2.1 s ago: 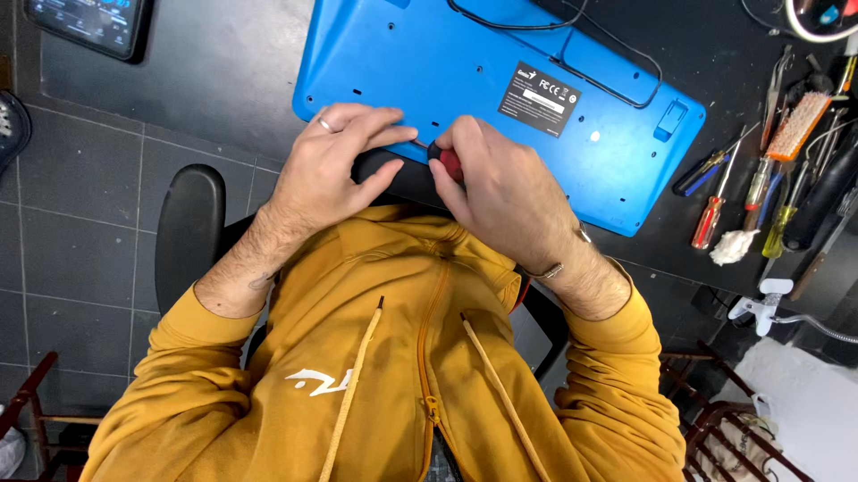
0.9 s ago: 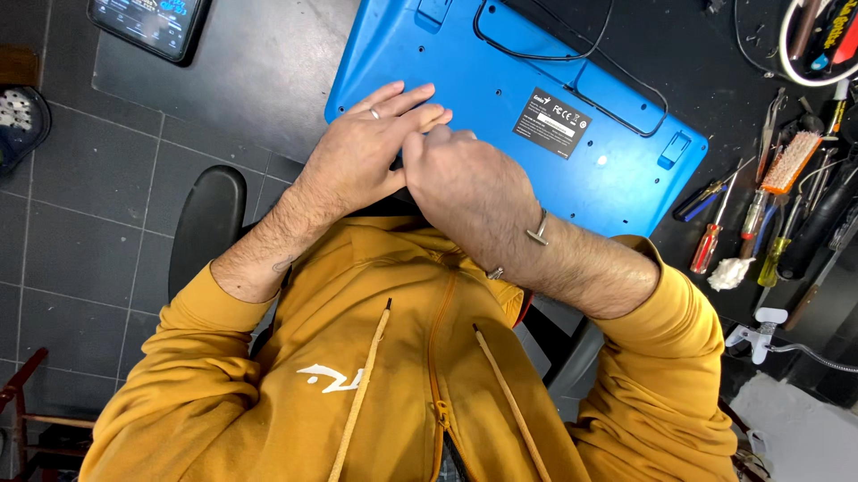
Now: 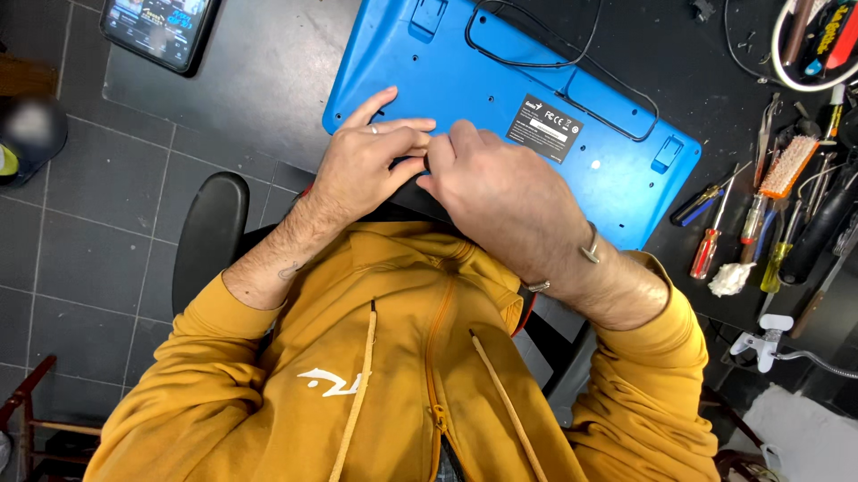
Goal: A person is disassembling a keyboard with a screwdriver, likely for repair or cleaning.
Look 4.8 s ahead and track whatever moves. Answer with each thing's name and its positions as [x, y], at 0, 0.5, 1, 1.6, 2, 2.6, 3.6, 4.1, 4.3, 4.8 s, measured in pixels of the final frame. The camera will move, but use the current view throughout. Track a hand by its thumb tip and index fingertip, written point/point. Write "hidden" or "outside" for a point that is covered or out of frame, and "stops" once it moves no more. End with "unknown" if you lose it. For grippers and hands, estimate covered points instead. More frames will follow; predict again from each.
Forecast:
stubby red and black screwdriver: [426, 162] [431, 160] [437, 159] [438, 165] hidden hidden [527, 172] [638, 213] [657, 226] [674, 244]
left hand: [428, 150]/[422, 153] [422, 147]/[423, 149] [422, 151]/[427, 145] [423, 154]/[430, 150] [424, 156]/[427, 147] [420, 157]/[426, 124] [462, 148]/[465, 146] [687, 77]/[675, 86] [674, 25]/[718, 28] [734, 17]/[749, 18]
right hand: [420, 181]/[460, 172] [469, 173]/[456, 167] [454, 178]/[450, 171] [456, 172]/[446, 176] [428, 174]/[448, 172] [436, 152]/[432, 154] [501, 171]/[517, 150] [649, 217]/[648, 213] [649, 223]/[663, 220] [664, 237]/[676, 239]

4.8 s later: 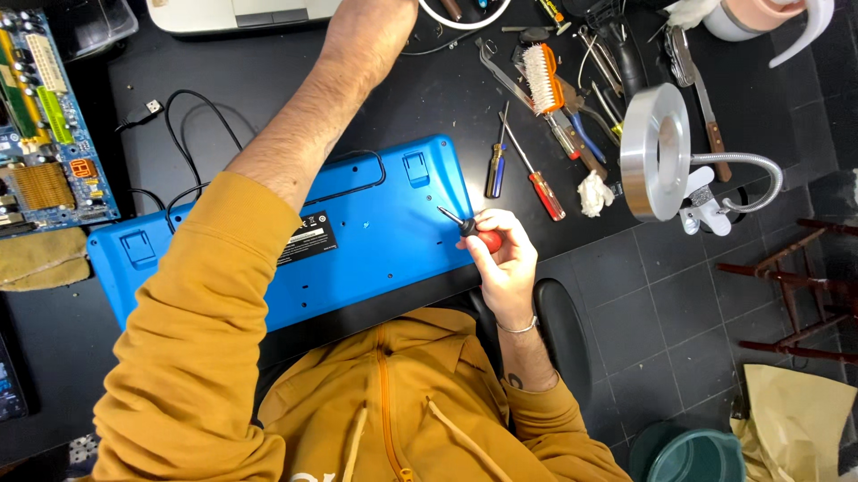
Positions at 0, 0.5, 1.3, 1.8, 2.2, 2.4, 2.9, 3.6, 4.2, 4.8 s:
stubby red and black screwdriver: [480, 236] [466, 248] [392, 323] [335, 315] [296, 327] [308, 313] hidden hidden [267, 335] [275, 332]
left hand: [393, 32]/[399, 27] [356, 111]/[343, 88] [236, 333]/[230, 318] [295, 329]/[264, 290] [318, 322]/[285, 269] [321, 320]/[300, 275] [322, 318]/[299, 274] [305, 328]/[301, 287] [301, 316]/[294, 315] [321, 316]/[299, 307]
right hand: [468, 237]/[477, 230] [451, 253]/[463, 237] [376, 318]/[382, 316] [319, 314]/[327, 307] [306, 318]/[310, 328] [316, 323]/[327, 318] [308, 321]/[326, 322] [287, 335]/[276, 323] [269, 341]/[274, 330] [285, 335]/[275, 324]

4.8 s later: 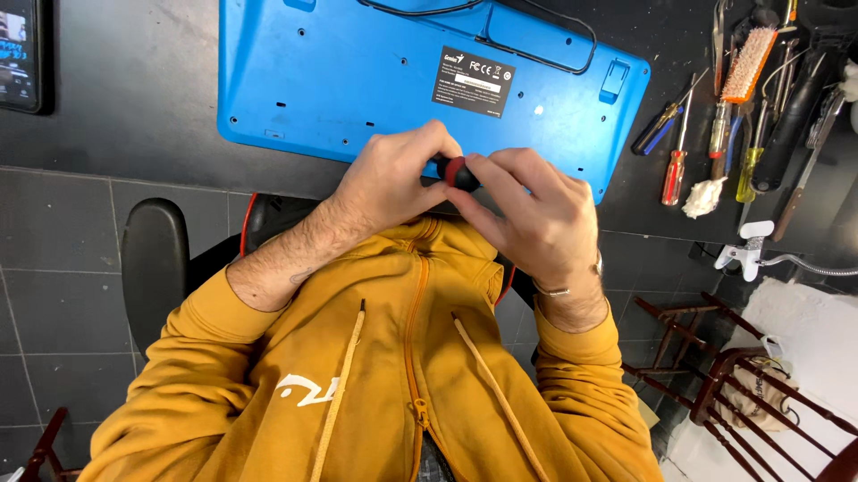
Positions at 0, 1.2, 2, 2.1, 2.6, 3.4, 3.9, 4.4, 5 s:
stubby red and black screwdriver: [457, 173] [463, 170] [506, 165] [515, 164] [540, 174] [629, 202] [647, 207] [605, 203] [557, 196]
left hand: [455, 180]/[454, 159] [469, 184]/[479, 166] [445, 158]/[455, 145] [451, 148]/[463, 148] [474, 100]/[476, 110] outside outside [540, 97]/[503, 114] [501, 175]/[535, 163]
right hand: [460, 181]/[471, 164] [477, 180]/[460, 181] [495, 166]/[505, 150] [503, 165]/[518, 150] [559, 174]/[551, 160] [637, 204]/[641, 197] [650, 211]/[660, 205] [589, 196]/[618, 190] [539, 184]/[562, 177]

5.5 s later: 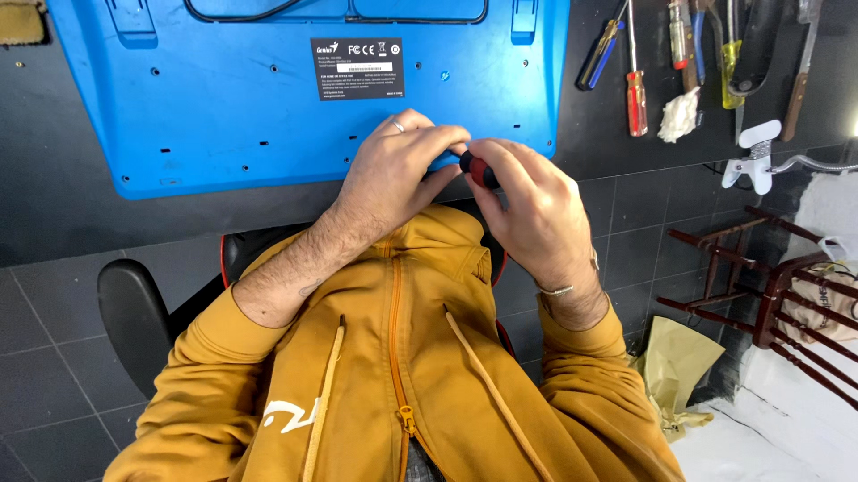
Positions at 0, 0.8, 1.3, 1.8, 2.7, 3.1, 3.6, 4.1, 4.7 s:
stubby red and black screwdriver: [479, 169] [464, 159] [467, 160] [481, 155] [479, 165] [481, 162] [485, 166] [488, 160] [493, 156]
left hand: [453, 168]/[469, 142] [455, 156]/[458, 152] [456, 158]/[455, 154] [461, 185]/[481, 149] [474, 175]/[491, 151] [483, 181]/[487, 151] [483, 185]/[471, 155] [476, 176]/[476, 146] [482, 171]/[488, 145]
right hand: [472, 173]/[473, 146] [457, 170]/[484, 174] [472, 172]/[475, 178] [476, 168]/[482, 182] [493, 175]/[483, 160] [476, 173]/[486, 159] [479, 179]/[491, 167] [482, 170]/[497, 160] [493, 166]/[496, 155]

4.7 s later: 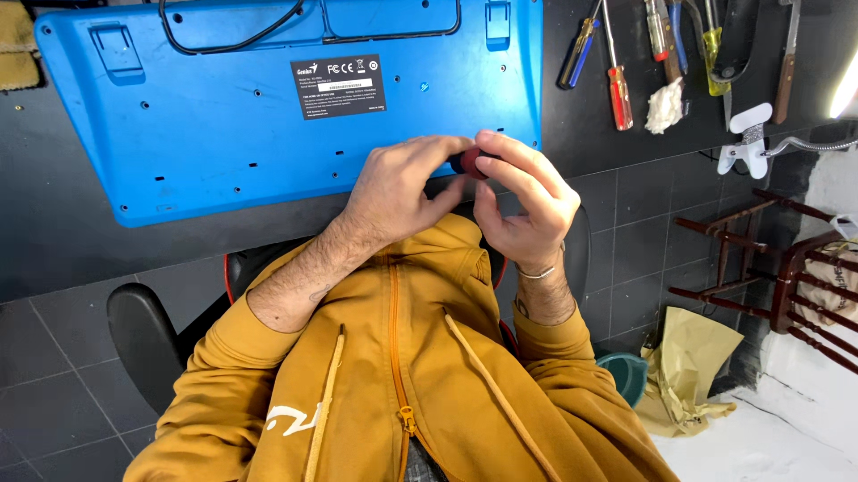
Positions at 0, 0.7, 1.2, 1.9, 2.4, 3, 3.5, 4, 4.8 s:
stubby red and black screwdriver: [471, 162] [477, 159] [535, 152] [589, 151] [603, 147] [589, 148] [563, 163] [578, 160] [567, 152]
left hand: [466, 176]/[469, 151] [439, 156]/[436, 157] [459, 138]/[462, 138] outside outside outside [452, 187]/[481, 110] [494, 178]/[538, 129] [492, 171]/[532, 131]
right hand: [472, 172]/[474, 161] [478, 168]/[481, 150] [539, 164]/[561, 142] [583, 160]/[612, 157] [594, 158]/[621, 154] [585, 157]/[606, 153] [543, 162]/[577, 147] [559, 152]/[595, 138] [545, 149]/[582, 127]

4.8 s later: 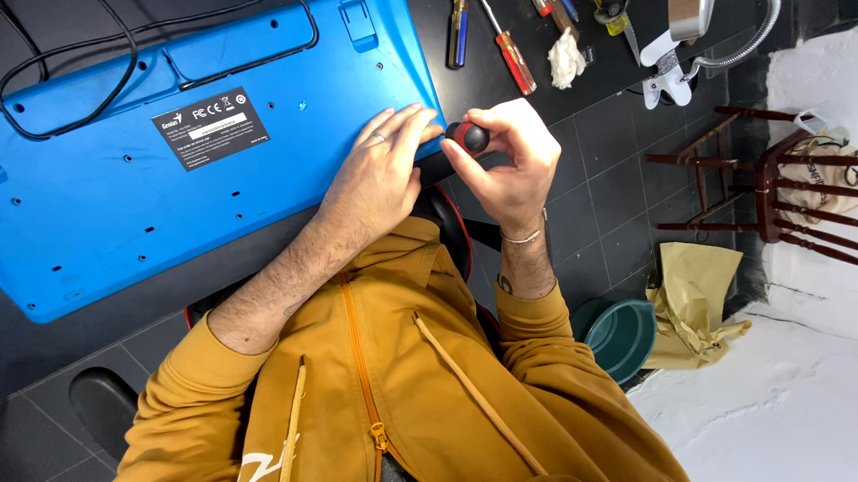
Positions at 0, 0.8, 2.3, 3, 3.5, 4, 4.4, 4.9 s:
left hand: [415, 169]/[438, 121] [410, 158]/[429, 97] [439, 148]/[443, 97] [431, 157]/[441, 99] [429, 155]/[442, 98] [430, 154]/[445, 95] [430, 155]/[444, 97] [434, 139]/[442, 117]
right hand: [446, 139]/[475, 107] [445, 148]/[451, 111] [457, 125]/[453, 136] [458, 130]/[441, 124] [477, 125]/[457, 123] [464, 125]/[461, 123] [440, 136]/[468, 118] [440, 116]/[465, 106]

